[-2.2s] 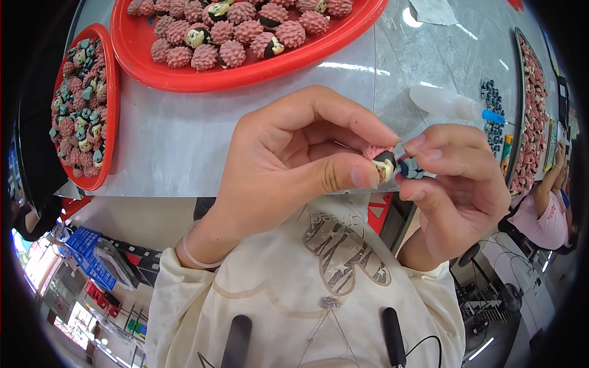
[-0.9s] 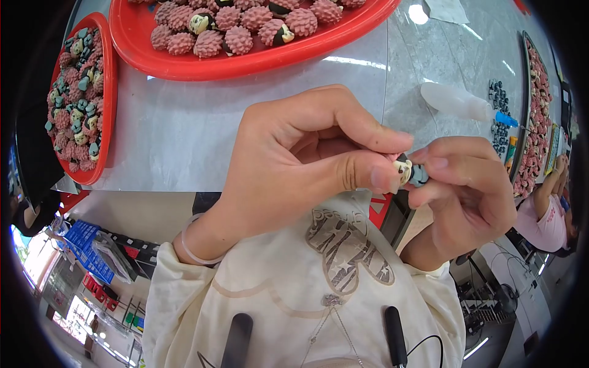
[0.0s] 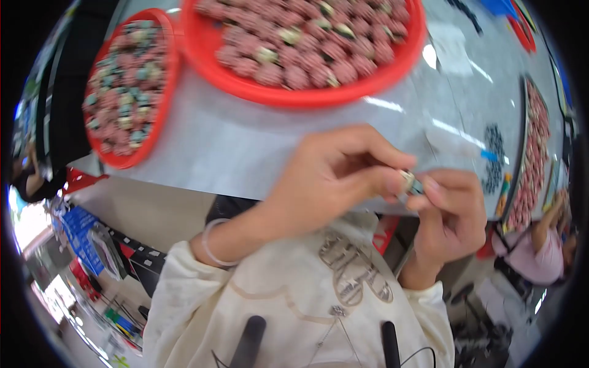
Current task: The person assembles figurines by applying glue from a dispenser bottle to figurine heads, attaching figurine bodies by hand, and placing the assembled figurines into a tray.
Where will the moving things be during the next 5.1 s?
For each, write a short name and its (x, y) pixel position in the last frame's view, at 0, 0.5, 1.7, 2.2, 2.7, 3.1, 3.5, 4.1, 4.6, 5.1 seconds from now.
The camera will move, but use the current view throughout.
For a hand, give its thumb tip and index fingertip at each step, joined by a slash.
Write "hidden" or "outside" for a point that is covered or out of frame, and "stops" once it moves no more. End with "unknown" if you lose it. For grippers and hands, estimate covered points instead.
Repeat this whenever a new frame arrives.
pink figurine head: (405, 180) (142, 81) hidden hidden hidden hidden hidden hidden hidden hidden
blue-grey figurine body: (417, 188) (151, 70) hidden hidden hidden hidden hidden hidden hidden hidden
left hand: (402, 189)/(408, 165) (169, 82)/(164, 46) (129, 72)/(121, 58) (117, 69)/(113, 67) (117, 66)/(108, 64) outside outside outside outside outside
right hand: (417, 188)/(428, 189) (402, 204)/(411, 169) (408, 180)/(406, 168) (408, 176)/(406, 167) (403, 178)/(405, 169) stops

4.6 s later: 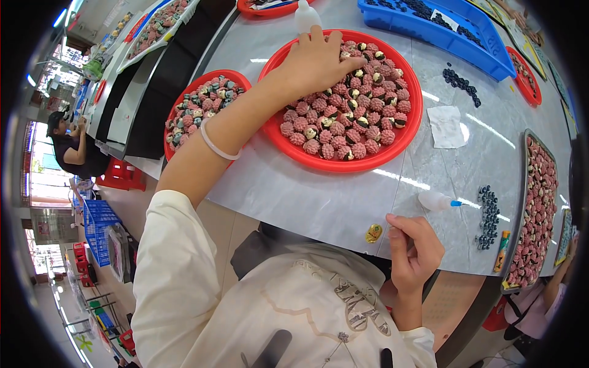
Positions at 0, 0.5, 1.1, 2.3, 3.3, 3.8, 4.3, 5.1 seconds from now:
left hand: (355, 59)/(335, 37) (364, 64)/(336, 40) (368, 62)/(355, 52) (374, 58)/(365, 50) (392, 103)/(393, 89) (354, 134)/(358, 115) (348, 126)/(353, 99) (355, 85)/(345, 69)

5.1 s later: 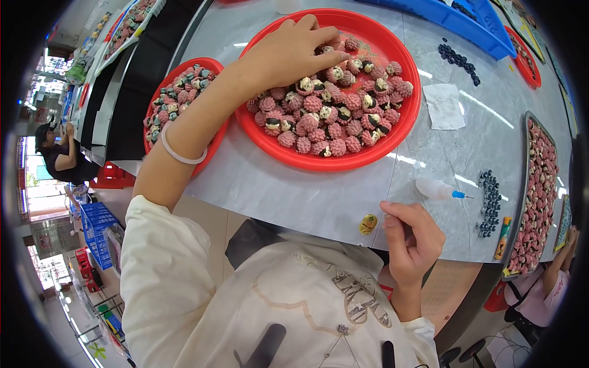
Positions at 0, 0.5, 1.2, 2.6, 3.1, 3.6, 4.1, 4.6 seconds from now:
glue bottle with blue nozzle: (436, 190) (436, 190) (436, 190) (436, 190) (436, 190) (465, 228) (449, 227) (440, 251)
pink figurine head: hidden hidden hidden hidden (366, 231) (379, 213) (376, 214) (376, 209)
left hand: (342, 62)/(331, 46) (346, 65)/(344, 61) (342, 108)/(338, 88) (324, 111)/(332, 101) (370, 246)/(377, 225) (370, 228)/(388, 198) (367, 226)/(384, 199) (376, 215)/(376, 193)
right hand: (391, 215)/(390, 206) (391, 215)/(388, 207) (390, 216)/(387, 206) (391, 215)/(388, 207) (432, 209)/(458, 185) (470, 244)/(479, 212) (471, 249)/(473, 207) (416, 295)/(457, 243)

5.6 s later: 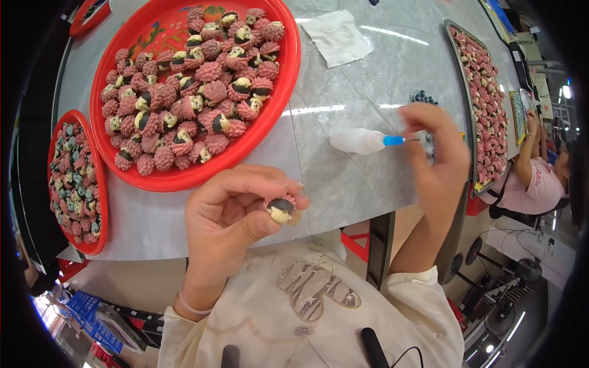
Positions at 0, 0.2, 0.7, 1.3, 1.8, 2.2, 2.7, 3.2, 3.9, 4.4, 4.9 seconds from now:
pink figurine head: (282, 209) (288, 209) (288, 211) (297, 223) (297, 221) (301, 217) (305, 209) (261, 225) (60, 185) (49, 180) hidden
blue-grey figurine body: hidden hidden (418, 210) (326, 225) (320, 224) (321, 217) (320, 209) (257, 237) (58, 171) (48, 166) hidden
left hand: (276, 227)/(275, 188) (285, 225)/(284, 184) (285, 227)/(281, 177) (294, 237)/(291, 191) (293, 240)/(292, 194) (304, 240)/(294, 200) (306, 224)/(299, 190) (280, 267)/(267, 207) (64, 170)/(56, 154) (56, 165)/(50, 159) (63, 166)/(56, 149)
right hand: (404, 133)/(408, 114) (424, 111)/(430, 100) (415, 228)/(429, 194) (320, 248)/(342, 221) (310, 246)/(332, 218) (312, 230)/(332, 211) (313, 221)/(329, 205) (310, 233)/(314, 213) (325, 194)/(319, 180) (324, 192)/(314, 182) (318, 190)/(306, 182)

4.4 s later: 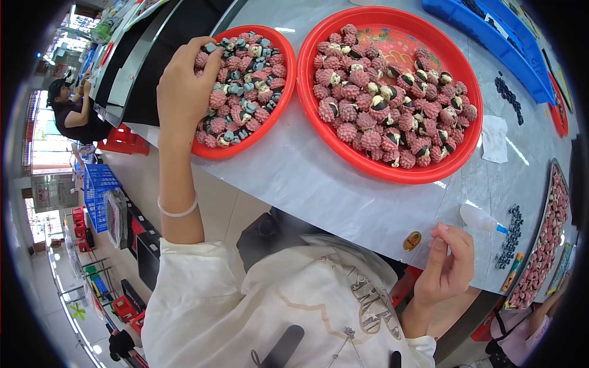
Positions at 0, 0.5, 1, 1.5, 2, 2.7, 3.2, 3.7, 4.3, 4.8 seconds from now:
glue bottle with blue nozzle: (480, 219) (480, 219) (480, 219) (480, 219) (480, 219) (480, 219) (488, 232) (499, 262) (486, 268) (494, 278)
pink figurine head: hidden hidden hidden hidden hidden (371, 90) (434, 229) (437, 229) stops
left hand: (222, 54)/(215, 45) (235, 61)/(234, 42) (217, 58)/(206, 41) (249, 78)/(235, 53) (238, 89)/(237, 62) (378, 112)/(379, 88) (433, 250)/(443, 218) (443, 237)/(445, 214) stops

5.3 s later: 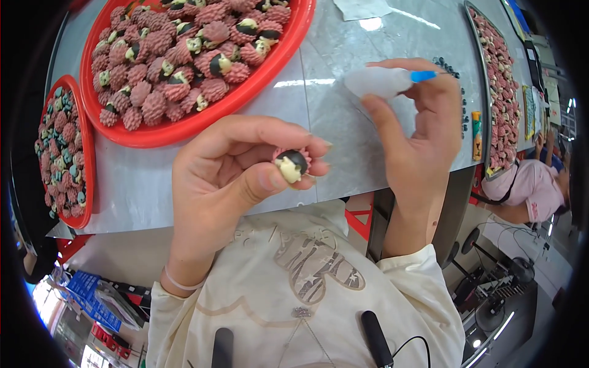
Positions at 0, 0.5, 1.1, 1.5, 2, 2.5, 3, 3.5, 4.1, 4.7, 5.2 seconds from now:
pink figurine head: (292, 165) (298, 168) (299, 171) (307, 180) (304, 182) (308, 184) (301, 164) hidden hidden hidden hidden
blue-grey figurine body: hidden hidden (444, 130) (405, 159) (342, 182) (336, 188) (326, 170) (65, 164) hidden hidden hidden
pink figurine head: hidden hidden hidden hidden hidden hidden hidden hidden (109, 79) (116, 76) (118, 96)
left hand: (292, 176)/(291, 133) (297, 177)/(297, 138) (296, 183)/(300, 139) (303, 194)/(307, 142) (298, 194)/(297, 143) (303, 198)/(298, 154) (317, 200)/(319, 147) (76, 154)/(67, 139) (68, 145)/(56, 119) (100, 92)/(96, 66) (116, 119)/(90, 101)
right hand: (378, 101)/(404, 70) (443, 72)/(443, 58) (452, 142)/(448, 110) (421, 175)/(406, 136) (349, 219)/(365, 167) (326, 201)/(350, 182) (320, 187)/(335, 175) (375, 168)/(374, 116) (363, 142)/(359, 123) (360, 143)/(355, 128) (411, 113)/(433, 82)

